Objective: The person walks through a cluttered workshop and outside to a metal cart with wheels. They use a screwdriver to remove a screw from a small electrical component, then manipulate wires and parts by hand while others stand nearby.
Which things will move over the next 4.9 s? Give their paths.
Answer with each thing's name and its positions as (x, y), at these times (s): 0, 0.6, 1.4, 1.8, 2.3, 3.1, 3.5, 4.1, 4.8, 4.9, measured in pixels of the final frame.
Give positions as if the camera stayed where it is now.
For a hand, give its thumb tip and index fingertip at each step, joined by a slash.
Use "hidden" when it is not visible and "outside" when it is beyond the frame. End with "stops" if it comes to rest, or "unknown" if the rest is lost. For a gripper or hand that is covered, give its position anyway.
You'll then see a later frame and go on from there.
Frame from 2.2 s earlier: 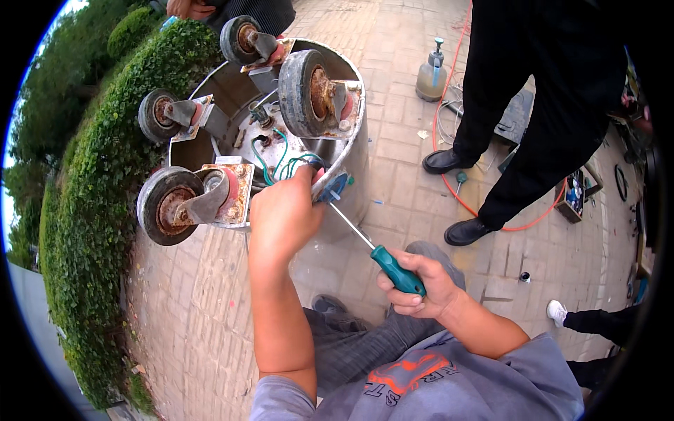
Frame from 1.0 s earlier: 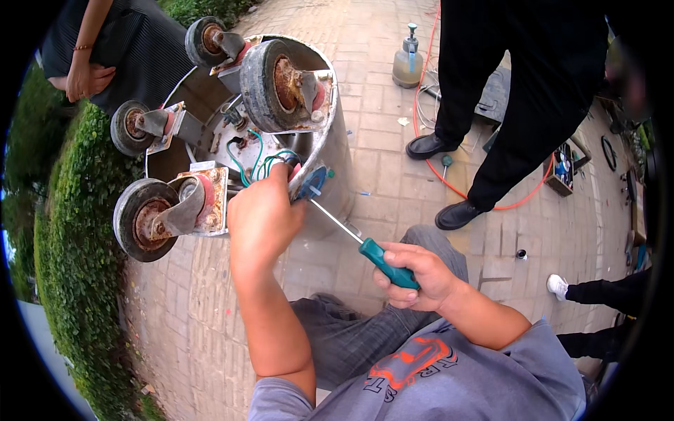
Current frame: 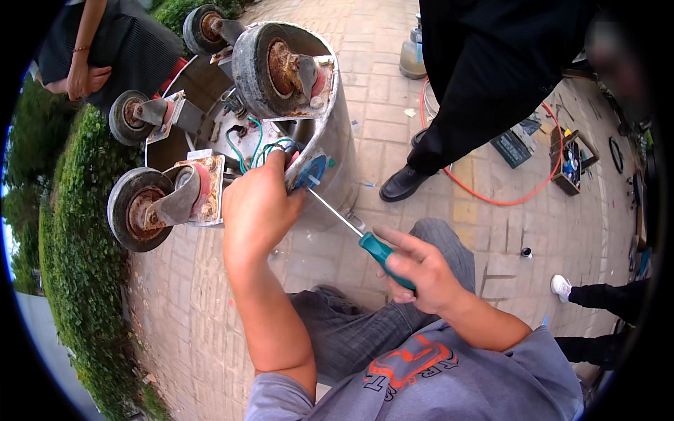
green-handled screwdriver: (368, 241) (382, 229) (381, 224) (380, 222) (380, 222) (382, 222) (385, 218) (388, 217) stops
right hand: (378, 267)/(376, 228) (391, 258)/(391, 225) (406, 231)/(370, 225) (392, 238)/(372, 219) (384, 248)/(370, 217) (397, 232)/(385, 231) (390, 241)/(376, 221) (390, 237)/(376, 233) (397, 231)/(377, 227) (394, 236)/(378, 228)

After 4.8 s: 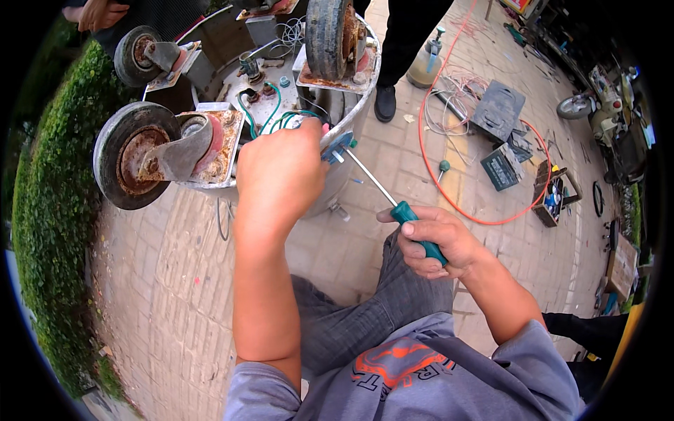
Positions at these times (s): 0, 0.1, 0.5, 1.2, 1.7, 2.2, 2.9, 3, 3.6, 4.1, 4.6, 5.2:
green-handled screwdriver: (401, 212) (401, 211) (398, 209) (395, 207) (417, 186) (425, 187) (406, 204) (402, 207) (393, 208) stops
left hand: (317, 167)/(309, 139) (315, 168)/(308, 139) (315, 167)/(306, 141) (313, 167)/(304, 142) (341, 143)/(344, 140) (343, 144)/(347, 139) (319, 164)/(312, 136) (317, 168)/(309, 139) (313, 167)/(303, 136) stops
right hand: (409, 226)/(384, 220) (404, 231)/(383, 222) (407, 228)/(394, 220) (413, 222)/(389, 209) (420, 206)/(415, 181) (425, 195)/(416, 167) (404, 222)/(398, 183) (405, 224)/(396, 190) (400, 228)/(386, 196) (397, 227)/(390, 191) (398, 226)/(394, 185) (404, 230)/(391, 194)

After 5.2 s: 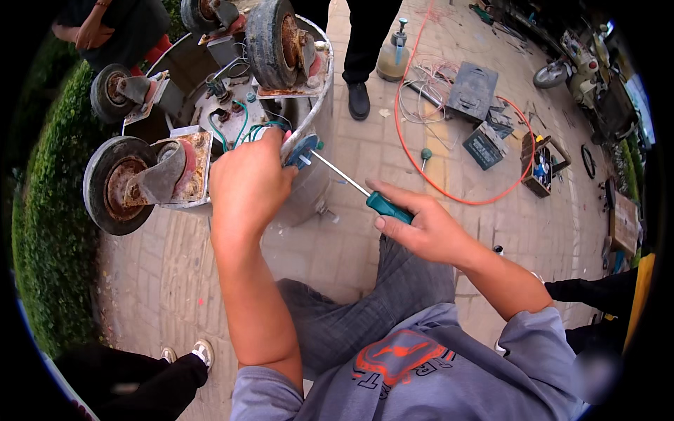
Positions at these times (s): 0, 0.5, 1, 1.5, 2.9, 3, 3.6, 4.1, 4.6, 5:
right hand: (386, 221)/(370, 188) (390, 220)/(368, 193) (383, 219)/(371, 194) (388, 218)/(377, 182) (374, 228)/(362, 189) (374, 230)/(363, 190) (390, 227)/(369, 194) (381, 231)/(373, 192) (405, 227)/(376, 209) (421, 213)/(395, 199)

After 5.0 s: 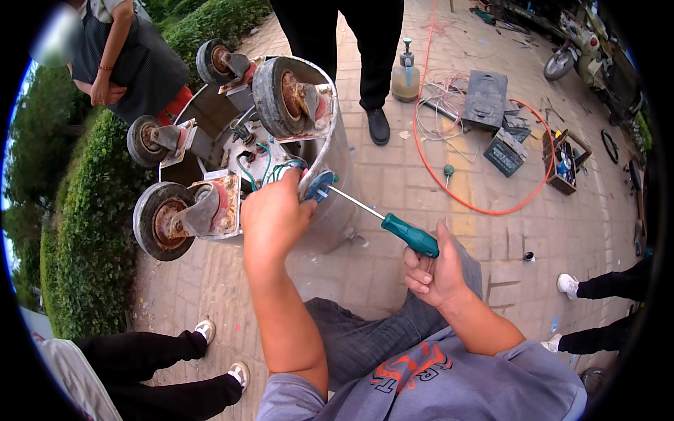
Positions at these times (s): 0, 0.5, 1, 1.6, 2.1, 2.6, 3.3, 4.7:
green-handled screwdriver: (389, 221) (384, 227) (380, 229) (374, 219) (390, 223) (388, 227) (376, 237) (375, 250)
right hand: (429, 230)/(406, 220) (407, 254)/(407, 230) (411, 247)/(404, 229) (360, 214)/(359, 223) (356, 208)/(362, 219) (343, 198)/(354, 208) (355, 194)/(355, 203) (388, 276)/(384, 240)

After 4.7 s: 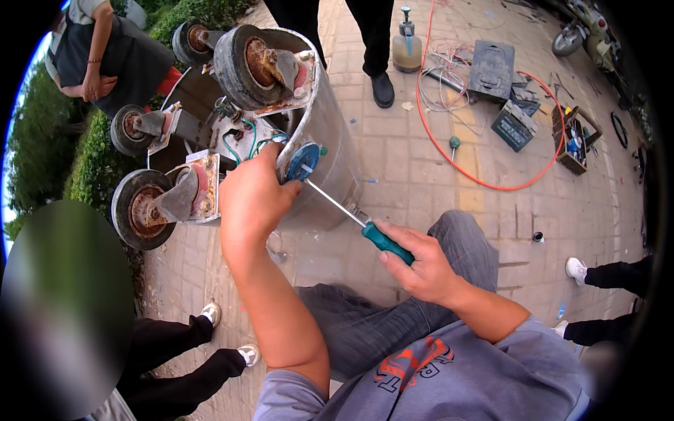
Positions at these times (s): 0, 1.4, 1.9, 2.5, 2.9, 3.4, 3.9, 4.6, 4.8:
green-handled screwdriver: (370, 229) (391, 197) (371, 217) (369, 219) stops
left hand: (293, 189)/(275, 156) (300, 161)/(298, 154) (295, 179)/(284, 160) (296, 186)/(281, 156) stops
right hand: (384, 258)/(380, 219) (439, 206)/(425, 188) (413, 251)/(419, 223) (410, 254)/(413, 232) (405, 254)/(410, 237) (398, 255)/(411, 237) (394, 254)/(402, 238) (394, 249)/(376, 221) (386, 255)/(381, 221)

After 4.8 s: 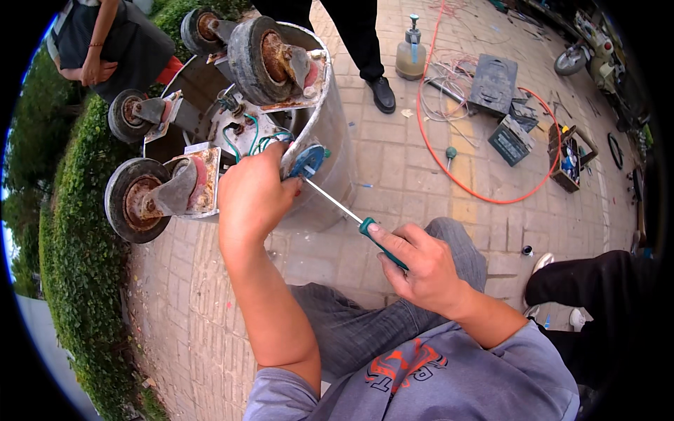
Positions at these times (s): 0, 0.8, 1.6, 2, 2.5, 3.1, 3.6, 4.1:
green-handled screwdriver: (365, 225) (368, 224) (368, 221) (365, 229) (361, 233) (351, 232) (391, 239) hidden
right hand: (383, 262)/(380, 228) (383, 252)/(387, 220) (348, 202)/(350, 226) (325, 205)/(335, 216) (310, 198)/(319, 205) (301, 173)/(302, 186) (379, 202)/(377, 205) (380, 234)/(382, 237)

